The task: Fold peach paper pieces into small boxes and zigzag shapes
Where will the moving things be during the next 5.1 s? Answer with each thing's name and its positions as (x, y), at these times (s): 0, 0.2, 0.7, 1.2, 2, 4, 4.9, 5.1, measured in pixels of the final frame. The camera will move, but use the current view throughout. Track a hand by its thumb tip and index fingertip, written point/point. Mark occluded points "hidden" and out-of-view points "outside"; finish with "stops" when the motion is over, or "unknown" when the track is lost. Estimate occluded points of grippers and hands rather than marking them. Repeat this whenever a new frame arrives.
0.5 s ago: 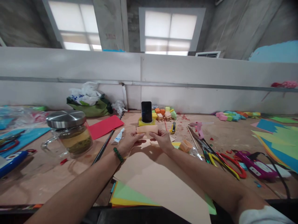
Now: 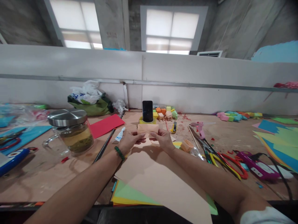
small folded peach paper: (148, 131) (148, 130) (150, 127) (149, 129) (146, 132) (145, 134) (149, 146) (149, 146)
left hand: (148, 134)/(146, 135) (148, 133)/(146, 135) (146, 134)/(139, 131) (146, 133)/(138, 133) (146, 134)/(144, 134) (144, 139)/(145, 139) (146, 146)/(145, 151) (147, 146)/(144, 152)
right hand: (150, 132)/(151, 133) (150, 132)/(152, 133) (153, 129)/(153, 129) (153, 130)/(152, 130) (151, 133)/(151, 135) (150, 135)/(148, 129) (149, 149)/(149, 154) (149, 149)/(149, 153)

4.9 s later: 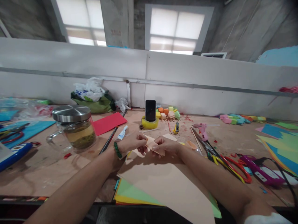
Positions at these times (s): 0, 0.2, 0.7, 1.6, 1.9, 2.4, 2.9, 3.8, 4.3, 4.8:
left hand: (149, 145)/(148, 150) (150, 146)/(147, 151) (148, 147)/(147, 153) (157, 147)/(146, 154) (155, 145)/(146, 153) (151, 150)/(149, 151) (152, 147)/(148, 151) (150, 141)/(147, 150) (154, 144)/(147, 152) (154, 147)/(147, 148)
right hand: (153, 149)/(152, 153) (153, 149)/(152, 152) (152, 153)/(153, 155) (150, 155)/(151, 157) (147, 151)/(151, 156) (149, 143)/(151, 152) (150, 146)/(151, 153) (148, 153)/(151, 156) (150, 154)/(152, 157) (147, 152)/(151, 157)

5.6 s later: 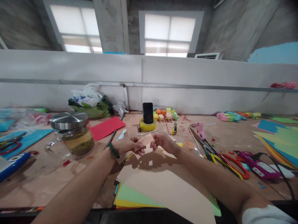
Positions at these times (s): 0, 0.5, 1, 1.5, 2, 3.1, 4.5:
left hand: (146, 147)/(144, 149) (145, 144)/(144, 146) (150, 148)/(146, 150) (150, 147)/(145, 149) (151, 146)/(149, 147) (151, 143)/(150, 148) (151, 149)/(149, 152)
right hand: (153, 135)/(151, 144) (149, 140)/(147, 140) (151, 139)/(150, 140) (157, 128)/(154, 134) (149, 139)/(150, 135) (148, 139)/(152, 139) (146, 144)/(149, 145)

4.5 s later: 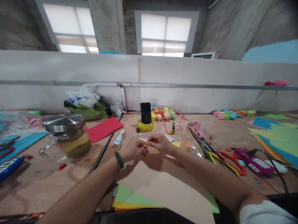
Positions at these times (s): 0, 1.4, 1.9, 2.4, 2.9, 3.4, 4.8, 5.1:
small folded peach paper: (146, 142) (145, 149) (146, 141) (146, 150) (147, 160) (147, 161) (151, 160) (146, 161)
left hand: (150, 150)/(147, 152) (150, 146)/(147, 152) (144, 146)/(142, 149) (148, 153)/(141, 157) (143, 159)/(144, 160) (141, 162)/(143, 163) (142, 170)/(143, 170) (142, 170)/(142, 170)
right hand: (145, 144)/(147, 145) (145, 142)/(150, 144) (153, 132)/(157, 135) (149, 148)/(153, 151) (152, 157)/(151, 157) (149, 157)/(151, 156) (157, 154)/(159, 154) (146, 156)/(148, 157)

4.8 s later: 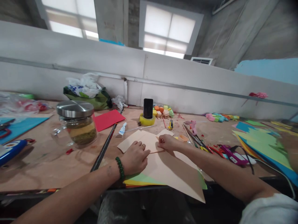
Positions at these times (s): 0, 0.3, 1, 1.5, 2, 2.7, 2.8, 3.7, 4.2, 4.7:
small folded peach paper: (153, 149) (149, 151) (152, 150) (152, 150) (150, 151) (153, 149) (152, 150) (154, 150) (151, 155) (145, 164)
left hand: (146, 157)/(146, 157) (146, 157)/(146, 157) (145, 147)/(145, 153) (145, 148)/(149, 147) (145, 153)/(142, 159) (144, 155)/(143, 159) (147, 157)/(146, 160) (148, 161)/(144, 168) (146, 152)/(148, 147) (146, 153)/(146, 153)
right hand: (158, 146)/(159, 145) (148, 147)/(149, 148) (161, 152)/(158, 153) (163, 153)/(158, 156) (161, 155)/(155, 156) (161, 150)/(159, 154) (159, 151)/(161, 153) (161, 148)/(165, 147) (158, 147)/(160, 147) (153, 162)/(148, 159)

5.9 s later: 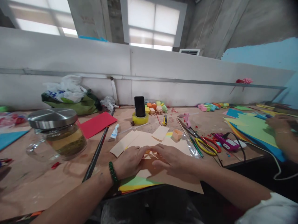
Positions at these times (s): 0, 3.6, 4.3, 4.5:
small folded peach paper: (150, 156) (150, 139) (153, 142) (152, 143)
left hand: (142, 160)/(150, 151) (150, 133)/(148, 140) (145, 139)/(145, 139) (140, 134)/(141, 135)
right hand: (155, 162)/(151, 154) (158, 132)/(152, 124) (153, 139)/(150, 136) (154, 140)/(151, 136)

